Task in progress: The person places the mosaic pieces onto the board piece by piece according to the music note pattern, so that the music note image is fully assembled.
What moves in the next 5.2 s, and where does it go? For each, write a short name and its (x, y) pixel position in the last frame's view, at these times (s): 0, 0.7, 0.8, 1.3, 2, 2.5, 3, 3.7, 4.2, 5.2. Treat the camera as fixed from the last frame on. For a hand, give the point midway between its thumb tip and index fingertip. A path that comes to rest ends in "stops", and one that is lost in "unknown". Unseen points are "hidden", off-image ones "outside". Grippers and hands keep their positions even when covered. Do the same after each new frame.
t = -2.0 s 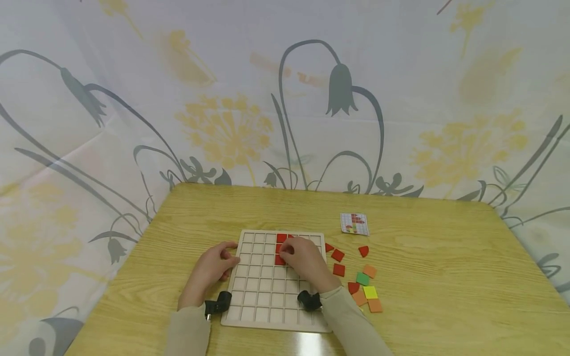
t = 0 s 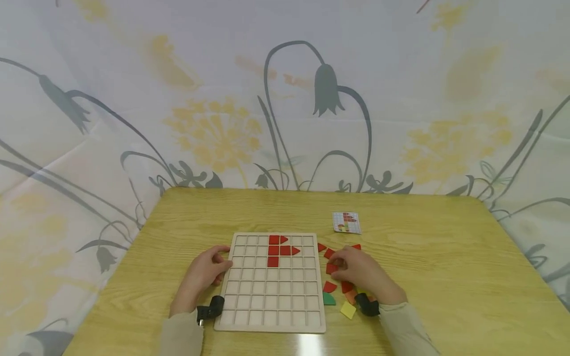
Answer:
red square tile: (331, 268) (331, 267) (329, 266) (316, 260) (291, 261) (285, 261) stops
right hand: (331, 271) (331, 265) (330, 263) (314, 256) (292, 257) (288, 257) (287, 260) (298, 255) (316, 249) (330, 254)

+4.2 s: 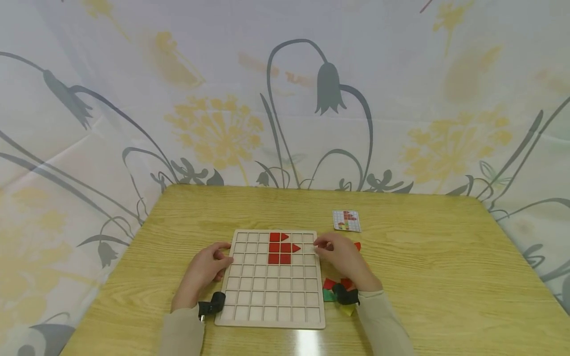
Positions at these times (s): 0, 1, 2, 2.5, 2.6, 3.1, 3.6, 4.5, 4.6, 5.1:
red square tile: hidden (331, 250) (311, 251) (298, 256) stops
right hand: (316, 247) (330, 251) (311, 248) (301, 251) (300, 252) (298, 256) (306, 246) (321, 241) stops

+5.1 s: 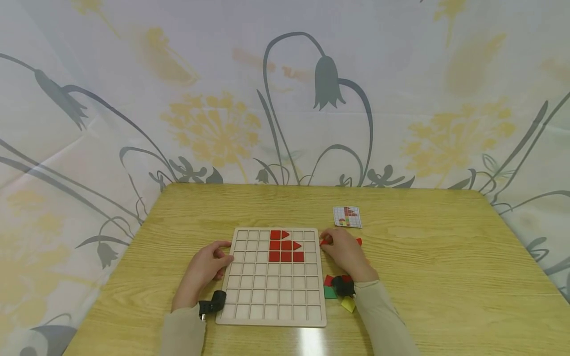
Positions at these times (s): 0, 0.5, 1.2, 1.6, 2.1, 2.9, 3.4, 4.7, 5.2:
red rounded triangle tile: (323, 241) (323, 243) (324, 246) (313, 252) (308, 257) stops
right hand: (323, 242) (324, 243) (325, 244) (315, 249) (309, 254) (310, 246) (325, 238) (363, 244) (366, 249)

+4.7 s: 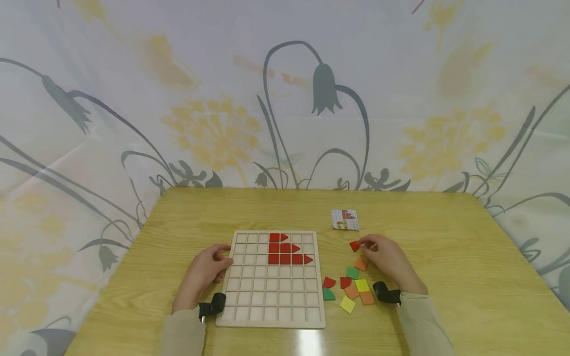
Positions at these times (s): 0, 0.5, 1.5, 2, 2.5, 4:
orange square tile: (361, 264) (361, 264) (360, 263) (361, 262) (358, 258) (273, 270)
right hand: (361, 246) (363, 250) (361, 262) (362, 261) (357, 253) (276, 267)

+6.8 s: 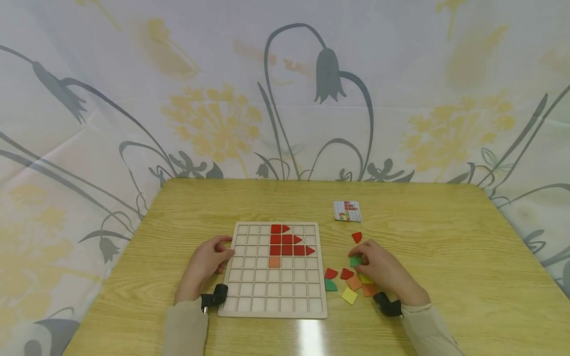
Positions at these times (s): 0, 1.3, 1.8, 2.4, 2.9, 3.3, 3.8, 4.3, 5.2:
green square tile: (355, 261) (281, 271) (274, 275) stops
orange square tile: (369, 290) (369, 290) (369, 290) (369, 290) (369, 290) (369, 290) (369, 290) (369, 290) (356, 282)
right hand: (354, 262) (283, 266) (276, 271) (276, 268) (299, 269) (322, 270) (345, 278) (366, 287) (358, 281)

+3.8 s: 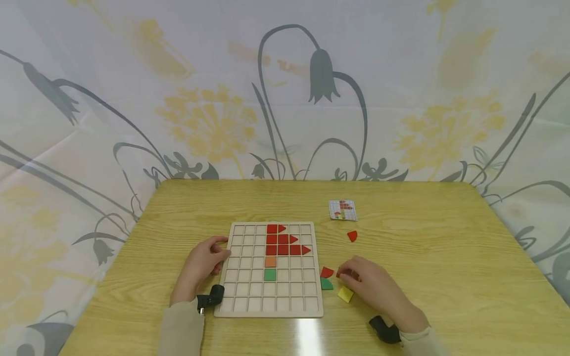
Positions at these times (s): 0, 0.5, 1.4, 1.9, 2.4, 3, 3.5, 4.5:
orange square tile: (364, 287) (364, 287) (352, 280) (313, 280) (280, 284) (268, 286) stops
right hand: (341, 276) (362, 285) (353, 279) (313, 279) (282, 279) (272, 281) (272, 283) (297, 274)

